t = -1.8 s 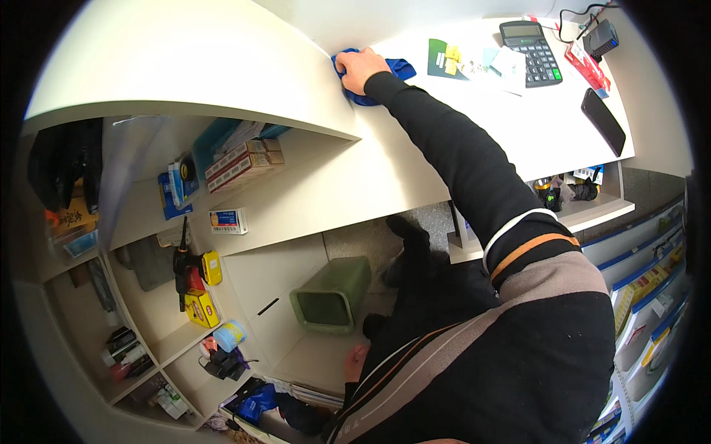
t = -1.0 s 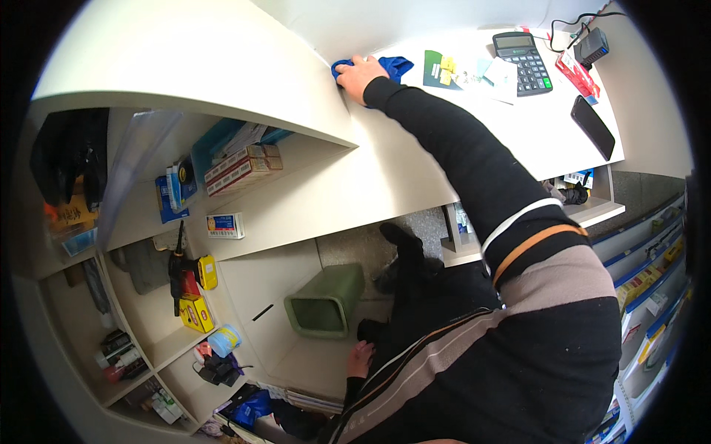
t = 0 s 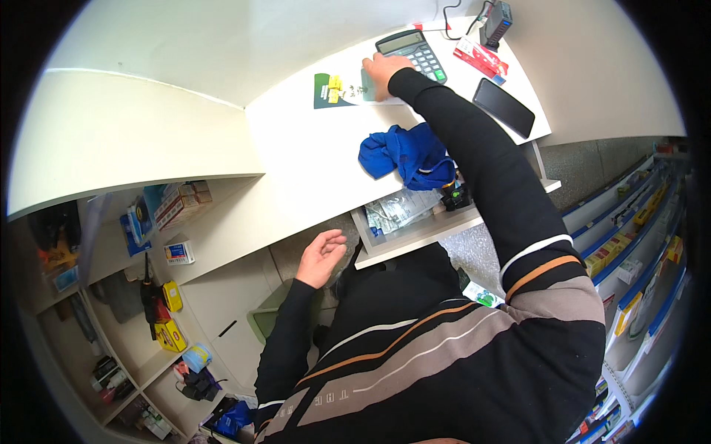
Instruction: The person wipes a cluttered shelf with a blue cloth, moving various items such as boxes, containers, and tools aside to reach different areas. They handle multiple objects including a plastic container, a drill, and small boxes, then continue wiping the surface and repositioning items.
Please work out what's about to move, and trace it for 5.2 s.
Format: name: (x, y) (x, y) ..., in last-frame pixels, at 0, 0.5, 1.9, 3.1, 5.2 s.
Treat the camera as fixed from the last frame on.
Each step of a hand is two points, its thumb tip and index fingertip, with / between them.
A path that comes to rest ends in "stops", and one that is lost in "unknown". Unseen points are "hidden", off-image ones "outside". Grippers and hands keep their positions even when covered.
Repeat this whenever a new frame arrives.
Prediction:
green and white leaflet: (355, 89) (330, 136) (486, 228) hidden hidden
white desk drawer: (444, 213) (444, 213) (446, 189) (412, 186) (453, 177)
left hand: (342, 248)/(339, 232) (332, 156)/(337, 144) (367, 202)/(352, 196) (376, 201)/(363, 194) (356, 290)/(350, 281)
right hand: (381, 88)/(374, 69) (375, 152)/(370, 144) (503, 226)/(505, 226) (400, 172)/(398, 172) (200, 227)/(197, 207)

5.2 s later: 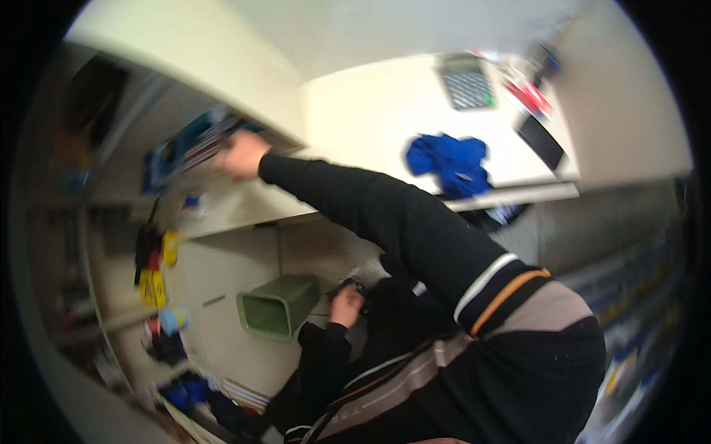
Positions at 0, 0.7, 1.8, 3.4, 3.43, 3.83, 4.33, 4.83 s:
blue cloth: (449, 162) (438, 160) (389, 139) stops
red and white box: (527, 95) (527, 94) (280, 201) (260, 147) stops
black smartphone: (541, 142) (541, 142) (541, 142) (541, 142) (541, 142) (540, 139) (508, 152) (508, 152)
left hand: (359, 296)/(355, 285) (457, 183)/(459, 155) (275, 186)/(280, 181) (188, 238)/(184, 233) (199, 237)/(197, 232) (414, 201)/(434, 190) (399, 131)/(404, 116) (444, 83)/(446, 67)
right hand: (231, 173)/(233, 155) (529, 108)/(536, 92) (308, 201)/(287, 190) (350, 190)/(341, 181) (369, 187)/(362, 178) (537, 156)/(556, 134) (515, 135)/(522, 119) (526, 123)/(525, 117)

